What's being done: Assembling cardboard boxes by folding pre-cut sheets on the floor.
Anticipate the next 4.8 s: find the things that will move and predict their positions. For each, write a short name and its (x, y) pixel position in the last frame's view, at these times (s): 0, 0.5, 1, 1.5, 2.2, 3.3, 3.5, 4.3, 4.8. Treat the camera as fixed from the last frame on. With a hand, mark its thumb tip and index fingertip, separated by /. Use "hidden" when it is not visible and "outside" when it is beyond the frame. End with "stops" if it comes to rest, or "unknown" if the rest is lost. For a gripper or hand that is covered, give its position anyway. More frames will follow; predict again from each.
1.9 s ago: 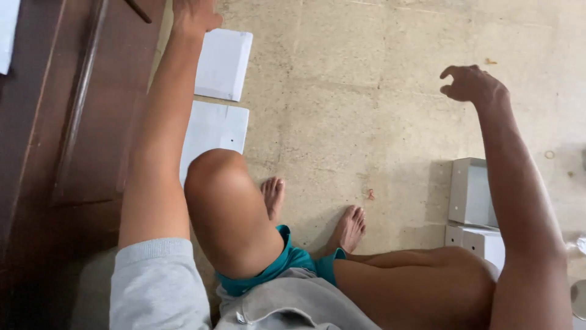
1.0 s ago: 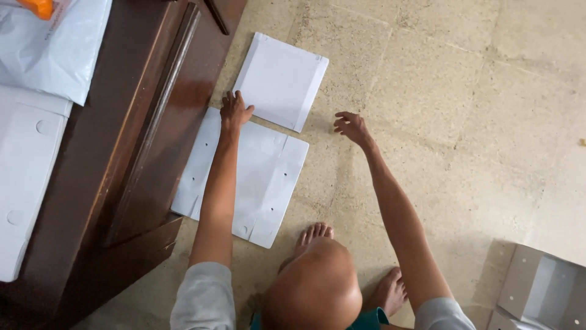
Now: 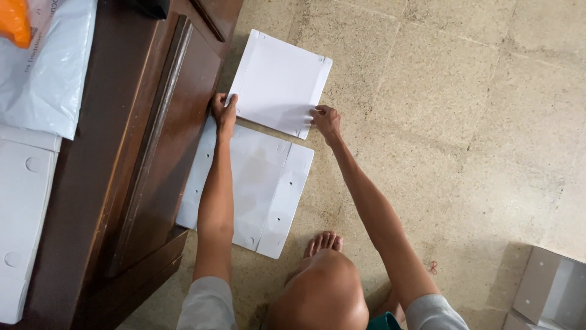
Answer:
square white and grey cardboard lid sheet: (278, 83) (281, 82) (280, 74) (355, 86) (430, 148) (393, 196) (394, 196) (430, 191) (411, 189)
left hand: (235, 96)/(229, 98) (238, 96)/(232, 89) (238, 94)/(232, 92) (304, 106)/(303, 99) (403, 141)/(381, 119) (367, 182)/(359, 180) (369, 186)/(361, 182) (433, 190)/(410, 172) (386, 177)/(377, 164)
right hand: (310, 113)/(315, 109) (313, 107)/(317, 105) (316, 96)/(317, 93) (388, 118)/(392, 113) (464, 186)/(468, 179) (423, 217)/(422, 213) (423, 217)/(422, 213) (438, 227)/(461, 198) (400, 216)/(411, 196)

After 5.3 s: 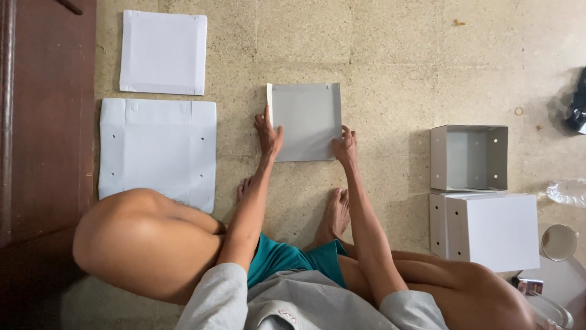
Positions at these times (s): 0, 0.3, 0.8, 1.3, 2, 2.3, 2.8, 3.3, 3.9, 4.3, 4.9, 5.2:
left hand: (280, 127)/(268, 107) (283, 126)/(275, 107) (280, 125)/(279, 111) (281, 121)/(282, 110) (282, 111)/(282, 87) (283, 111)/(280, 95) (279, 115)/(276, 112) (275, 130)/(272, 119) (289, 106)/(280, 87) (290, 103)/(283, 85) (282, 135)/(274, 121) (283, 140)/(271, 125)
right hand: (333, 141)/(342, 125) (331, 140)/(334, 124) (336, 143)/(334, 127) (334, 142)/(334, 130) (336, 121)/(341, 98) (334, 120)/(339, 105) (329, 142)/(335, 116) (328, 150)/(338, 117) (330, 144)/(339, 115) stops

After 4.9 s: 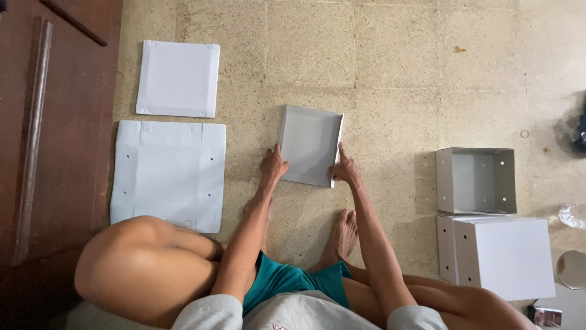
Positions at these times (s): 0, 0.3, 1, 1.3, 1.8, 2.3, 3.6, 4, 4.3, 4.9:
square white and grey cardboard lid sheet: (310, 147) (310, 147) (309, 145) (309, 146) (309, 146) (307, 146) (305, 146) (300, 146) (298, 145) (304, 150)
left hand: (287, 161)/(278, 148) (287, 166)/(276, 151) (291, 134)/(285, 115) (293, 135)/(286, 117) (285, 166)/(277, 149) (284, 166)/(277, 150) (275, 176)/(271, 159) (270, 141)/(264, 122) (313, 172)/(302, 158) (315, 180)/(322, 173)
right hand: (333, 168)/(341, 144) (332, 168)/(340, 145) (333, 169)/(338, 143) (331, 168)/(338, 143) (331, 168)/(337, 143) (330, 169)/(336, 144) (328, 169)/(334, 144) (311, 175)/(324, 158) (322, 168)/(325, 168) (336, 158)/(346, 154)

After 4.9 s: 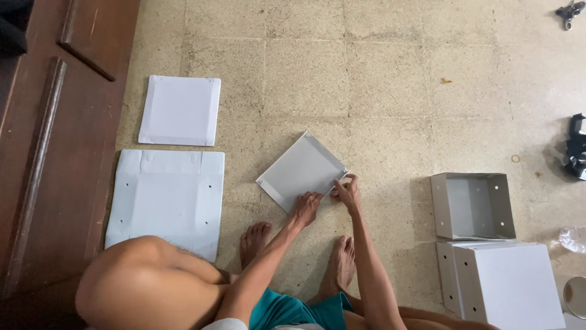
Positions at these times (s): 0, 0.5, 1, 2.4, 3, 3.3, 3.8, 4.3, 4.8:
square white and grey cardboard lid sheet: (302, 174) (306, 162) (305, 162) (295, 157) (296, 159) (299, 166) (303, 170) stops
left hand: (314, 203)/(321, 196) (291, 191)/(292, 189) (275, 186)/(272, 181) (292, 186)/(297, 186) (286, 184)/(288, 186) (274, 185)/(274, 188) (280, 187)/(282, 190) (292, 196)/(294, 197) (289, 196)/(290, 197)
right hand: (333, 181)/(343, 177) (339, 190)/(345, 191) (335, 192)/(341, 191) (301, 193)/(298, 189) (303, 194)/(303, 191) (315, 197)/(314, 196) (311, 202)/(308, 198) stops

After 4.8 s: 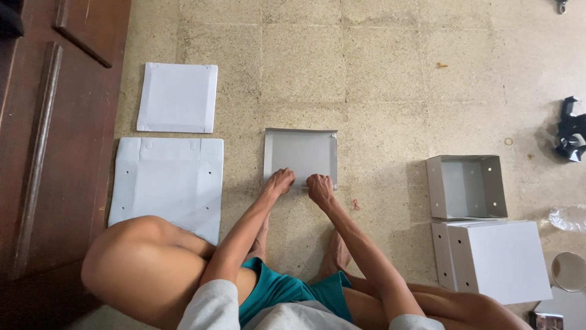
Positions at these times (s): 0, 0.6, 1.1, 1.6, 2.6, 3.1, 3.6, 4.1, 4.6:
left hand: (288, 182)/(289, 184) (297, 186)/(298, 186) (283, 164)/(292, 164) (291, 183)/(293, 180) (289, 183)/(290, 184) (282, 181)/(283, 182) (285, 183)/(286, 184) (287, 184)/(288, 184) (279, 183)/(280, 185)
right hand: (313, 187)/(311, 187) (322, 178)/(320, 180) (324, 169)/(327, 159) (324, 167)/(323, 158) (311, 189)/(308, 186) (320, 188)/(317, 186) (311, 190)/(310, 187) (311, 191)/(311, 188) (320, 190)/(318, 188)

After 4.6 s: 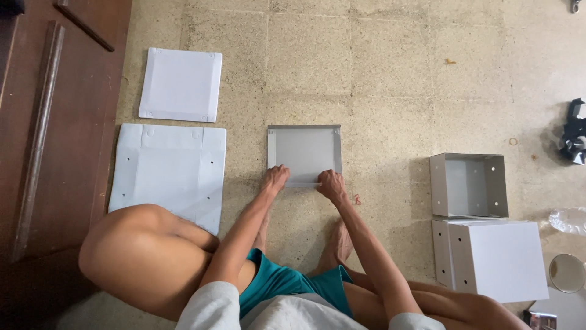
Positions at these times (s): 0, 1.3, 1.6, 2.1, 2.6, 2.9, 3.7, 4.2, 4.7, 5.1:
square white and grey cardboard lid sheet: (304, 157) (305, 157) (307, 159) (307, 158) (307, 159) (306, 160) (307, 154) (310, 157) (328, 156) (308, 154)
left hand: (281, 177)/(282, 179) (295, 180)/(296, 182) (292, 178)/(292, 181) (282, 178)/(283, 181) (295, 181)/(296, 184) (287, 180)/(289, 182) (328, 191)/(329, 176) (276, 169)/(274, 150) (300, 168)/(302, 164) (294, 178)/(300, 174)
right hand: (322, 185)/(320, 183) (306, 189)/(305, 186) (318, 189)/(316, 187) (334, 188)/(331, 187) (309, 191)/(307, 188) (315, 191)/(313, 189) (335, 170)/(341, 155) (338, 174)/(342, 160) (303, 182)/(309, 170) (310, 188)/(305, 184)

